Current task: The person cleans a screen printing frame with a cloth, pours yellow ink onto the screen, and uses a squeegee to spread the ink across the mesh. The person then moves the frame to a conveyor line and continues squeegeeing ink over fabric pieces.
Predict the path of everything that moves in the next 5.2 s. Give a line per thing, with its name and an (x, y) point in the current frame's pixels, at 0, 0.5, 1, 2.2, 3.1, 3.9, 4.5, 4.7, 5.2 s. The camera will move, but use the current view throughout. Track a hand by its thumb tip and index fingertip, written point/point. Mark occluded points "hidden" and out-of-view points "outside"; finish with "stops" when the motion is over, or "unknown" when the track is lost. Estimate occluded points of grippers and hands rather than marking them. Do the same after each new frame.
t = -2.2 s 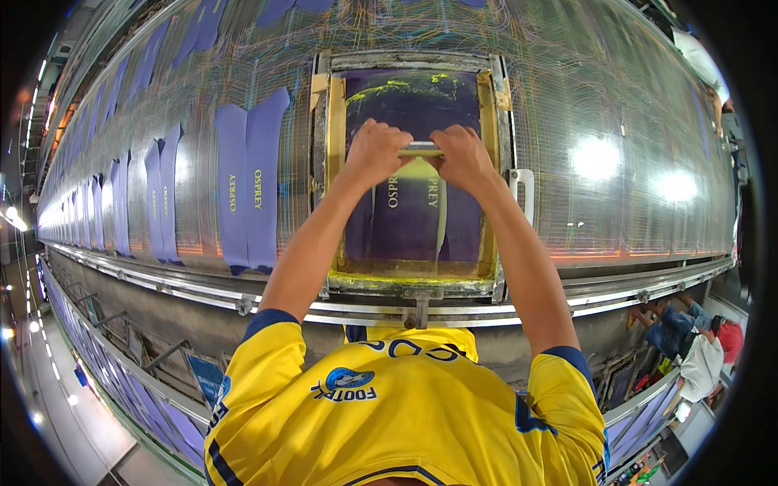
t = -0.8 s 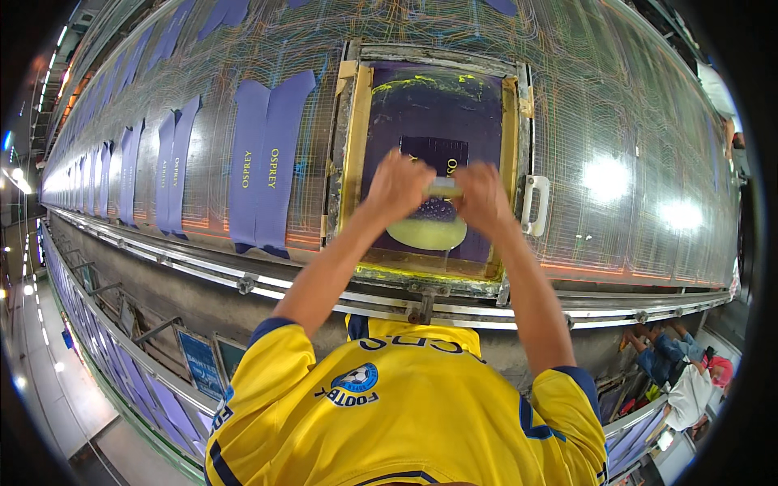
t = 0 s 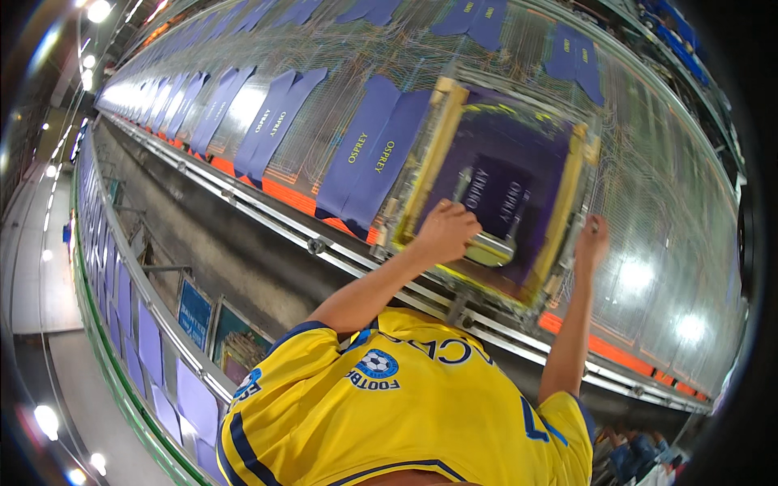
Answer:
metal-handled squeegee: (480, 241) (349, 186) (354, 195) (387, 150) (365, 195) (269, 154) (264, 145) (282, 108) (262, 154)
screen printing frame with purple mesh: (495, 194) (382, 148) (384, 156) (384, 152) (384, 152) (293, 124) (286, 124) (270, 112) (270, 112)
left hand: (459, 239)/(470, 229) (343, 189)/(344, 180) (341, 195)/(343, 185) (372, 153)/(375, 143) (349, 199)/(355, 185) (263, 156)/(266, 148) (259, 148)/(258, 139) (273, 115)/(273, 106) (255, 153)/(257, 145)
right hand: (588, 216)/(587, 217) (469, 162)/(472, 165) (471, 172)/(477, 173) (398, 160)/(399, 151) (386, 190)/(402, 176) (359, 122)/(366, 133) (343, 123)/(353, 130) (300, 102)/(316, 98) (271, 159)/(271, 148)

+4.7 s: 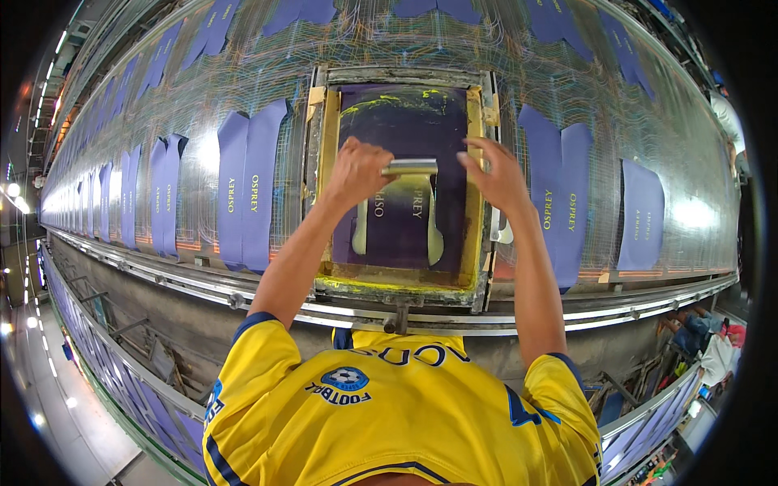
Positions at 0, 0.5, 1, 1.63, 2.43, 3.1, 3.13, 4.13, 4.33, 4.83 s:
metal-handled squeegee: (405, 166) (410, 246) (410, 234) (412, 151) (398, 247) (252, 257) (253, 258) (251, 171) (255, 163) (253, 153)
screen printing frame with purple mesh: (400, 182) (400, 182) (400, 182) (400, 182) (392, 189) (244, 187) stops
left hand: (391, 180)/(387, 166) (390, 246)/(393, 235) (393, 233)/(393, 223) (405, 163)/(397, 151) (377, 247)/(382, 237) (243, 257)/(240, 248) (244, 257)/(241, 249) (245, 182)/(237, 175) (248, 177)/(241, 170) (248, 166)/(240, 158)
right hand: (463, 163)/(473, 150) (431, 249)/(424, 234) (433, 235)/(426, 220) (429, 160)/(429, 152) (511, 161)/(517, 170) (336, 158)/(347, 164) (337, 158)/(348, 165) (266, 180)/(263, 169) (270, 174)/(267, 164) (267, 162)/(266, 154)

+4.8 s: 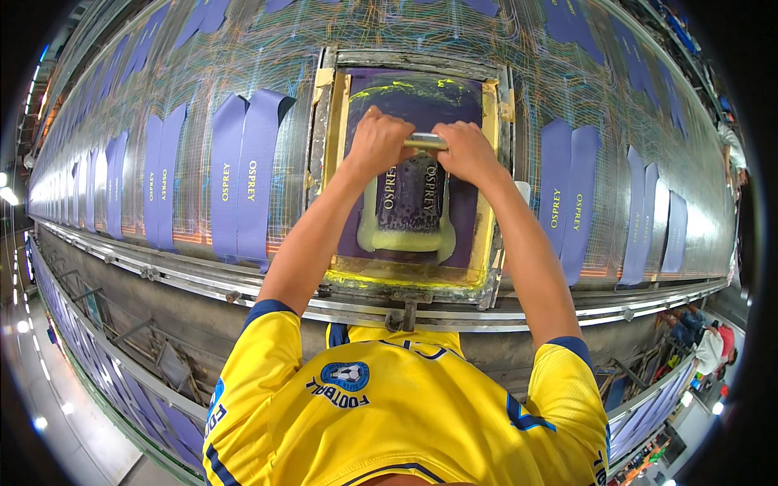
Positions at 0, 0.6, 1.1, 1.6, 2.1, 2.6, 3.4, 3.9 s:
metal-handled squeegee: (423, 141) (423, 236) (393, 216) (262, 242) (264, 164) (257, 233) (261, 167) (260, 220)
screen printing frame with purple mesh: (411, 175) (411, 173) (388, 163) (262, 173) stops
left hand: (411, 155)/(405, 143) (405, 235)/(411, 225) (377, 225)/(376, 218) (251, 248)/(248, 235) (255, 176)/(250, 161) (247, 234)/(245, 221) (253, 177)/(243, 167) (245, 215)/(244, 210)
right hand: (443, 156)/(440, 145) (494, 199)/(503, 180) (508, 150)/(510, 151) (373, 146)/(382, 152) (300, 144)/(318, 129) (273, 238)/(267, 220) (275, 178)/(273, 164) (272, 227)/(268, 210)

